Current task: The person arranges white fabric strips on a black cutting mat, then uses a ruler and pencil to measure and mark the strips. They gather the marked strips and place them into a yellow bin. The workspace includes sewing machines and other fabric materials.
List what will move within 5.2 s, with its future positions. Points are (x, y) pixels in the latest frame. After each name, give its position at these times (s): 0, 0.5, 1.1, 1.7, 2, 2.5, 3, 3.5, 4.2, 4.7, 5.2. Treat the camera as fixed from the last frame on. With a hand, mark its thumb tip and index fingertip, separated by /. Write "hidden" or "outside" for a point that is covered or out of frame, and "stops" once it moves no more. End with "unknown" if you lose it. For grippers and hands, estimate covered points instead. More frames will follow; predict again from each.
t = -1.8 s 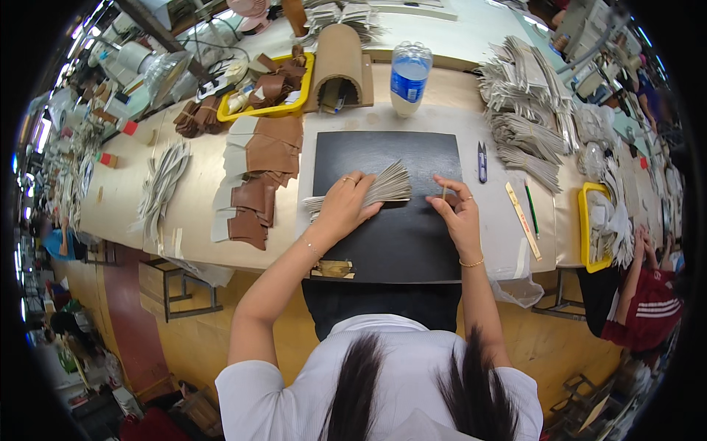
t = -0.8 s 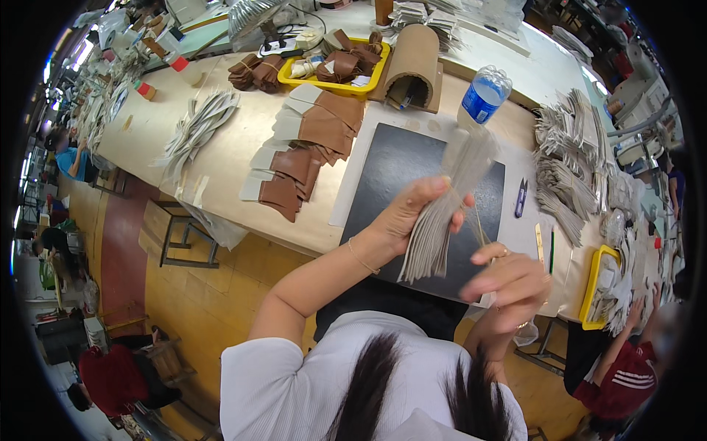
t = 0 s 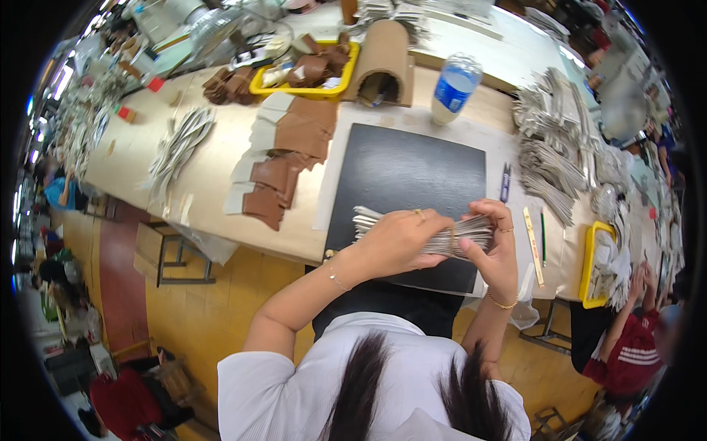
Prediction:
thick bundle of grey-white fabric strips: (425, 232) (459, 212) (550, 189) stops
thin tan rubber band: (453, 237) hidden hidden hidden (547, 187) stops
loose bundle of white fabric strips: (587, 157) (587, 157) (587, 157) (587, 157) (587, 157) (583, 142) (570, 149) (613, 139) (412, 226) (415, 240) (409, 238)
left hand: (437, 256)/(445, 221) (456, 247)/(450, 185) (438, 180)/(433, 156) (435, 182)/(432, 157) (435, 182)/(431, 157) (432, 184)/(429, 159) (439, 186)/(432, 163) (445, 183)/(438, 159) (419, 206)/(426, 204) (426, 221)/(428, 212) (420, 234)/(425, 230)
right hand: (451, 251)/(480, 197) (446, 253)/(467, 199) (548, 199)/(550, 177) (542, 195)/(550, 179) (538, 199)/(544, 189) (583, 157)/(583, 154) (568, 154)/(577, 153) (619, 146)/(620, 144) (433, 225)/(438, 215) (427, 237)/(430, 230) (438, 246)/(439, 244)

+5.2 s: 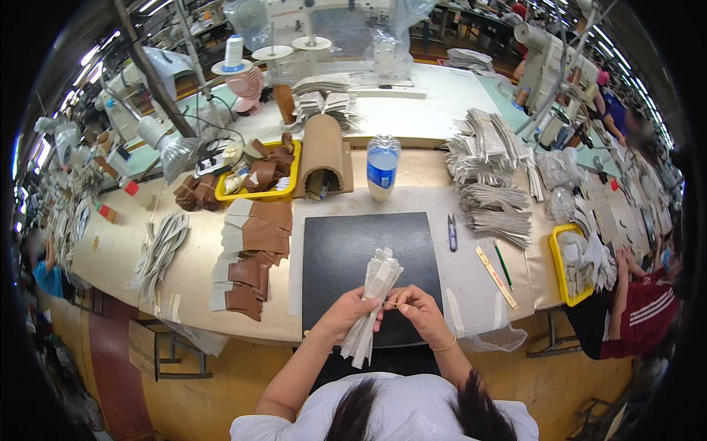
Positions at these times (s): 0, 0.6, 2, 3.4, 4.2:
loose bundle of white fabric strips: (371, 305) (362, 320) (361, 310) (352, 303) (290, 313)
thin brown rubber band: (389, 305) (455, 253) (431, 201) stops
white fabric strip: hidden hidden (376, 319) (392, 306) (322, 232)
white fabric strip: hidden hidden (370, 305) (364, 303) (294, 309)
left hand: (381, 300)/(387, 295) (369, 322)/(374, 317) (372, 305)/(374, 296) (363, 298)/(360, 288) (292, 305)/(293, 295)
right hand: (399, 306)/(399, 305) (453, 254)/(456, 254) (378, 293)/(380, 290) (391, 288)/(389, 276) (344, 219)/(347, 219)

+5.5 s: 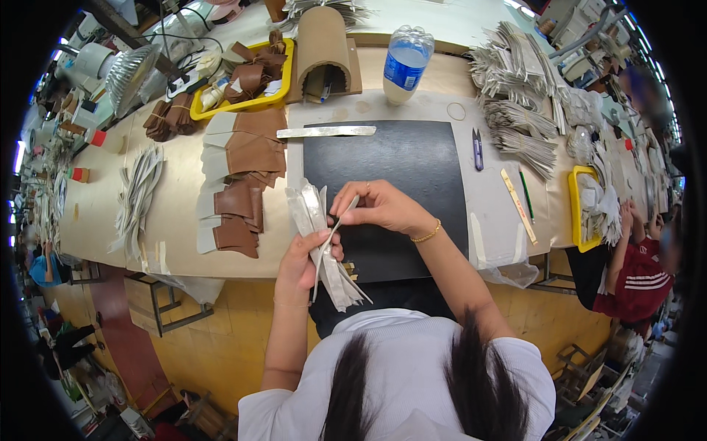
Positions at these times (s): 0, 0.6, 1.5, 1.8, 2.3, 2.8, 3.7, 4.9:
loose bundle of white fabric strips: (324, 245) (344, 239) (353, 251) (355, 253) (339, 235) (270, 233) (294, 239) (294, 249)
white fabric strip: (328, 240) (443, 140) stops
white fabric strip: hidden hidden hidden (358, 248) (355, 252) (351, 208) (333, 142) (328, 142)
white fabric strip: hidden hidden hidden hidden hidden hidden (319, 247) (355, 165)
left hand: (323, 231)/(327, 219) (334, 222)/(347, 207) (350, 238)/(364, 235) (350, 238)/(366, 235) (362, 235)/(353, 219) (267, 221)/(261, 209) (298, 226)/(289, 215) (300, 234)/(301, 225)
right hand: (346, 218)/(338, 205) (428, 134)/(430, 134) (366, 226)/(365, 208) (368, 228)/(370, 214) (367, 219)/(373, 212) (386, 182)/(390, 185) (373, 132)/(377, 138) (400, 165)/(399, 164)

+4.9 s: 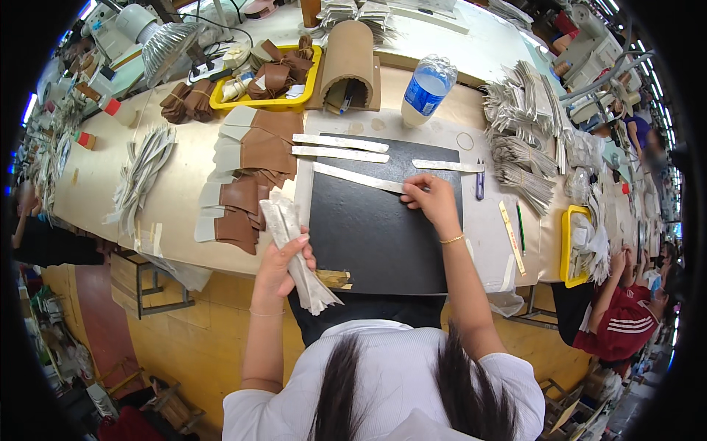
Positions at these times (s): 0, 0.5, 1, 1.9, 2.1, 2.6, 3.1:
loose bundle of white fabric strips: (294, 250) (333, 252) (335, 250) (263, 246) (263, 246) (285, 246) (300, 245)
white fabric strip: (362, 179) (339, 162) stops
white fabric strip: hidden hidden hidden (371, 217) (363, 192) (335, 171) (333, 172)
left hand: (303, 237)/(304, 228) (324, 233)/(342, 221) (332, 234)/(341, 233) (261, 229)/(255, 221) (261, 231)/(255, 219) (292, 235)/(285, 219) (321, 246)/(307, 223)
right hand: (406, 185)/(405, 184) (380, 164)/(383, 157) (349, 212)/(350, 202) (407, 195)/(404, 191) (408, 190)/(406, 190) (379, 170)/(380, 172) (352, 191)/(356, 186)

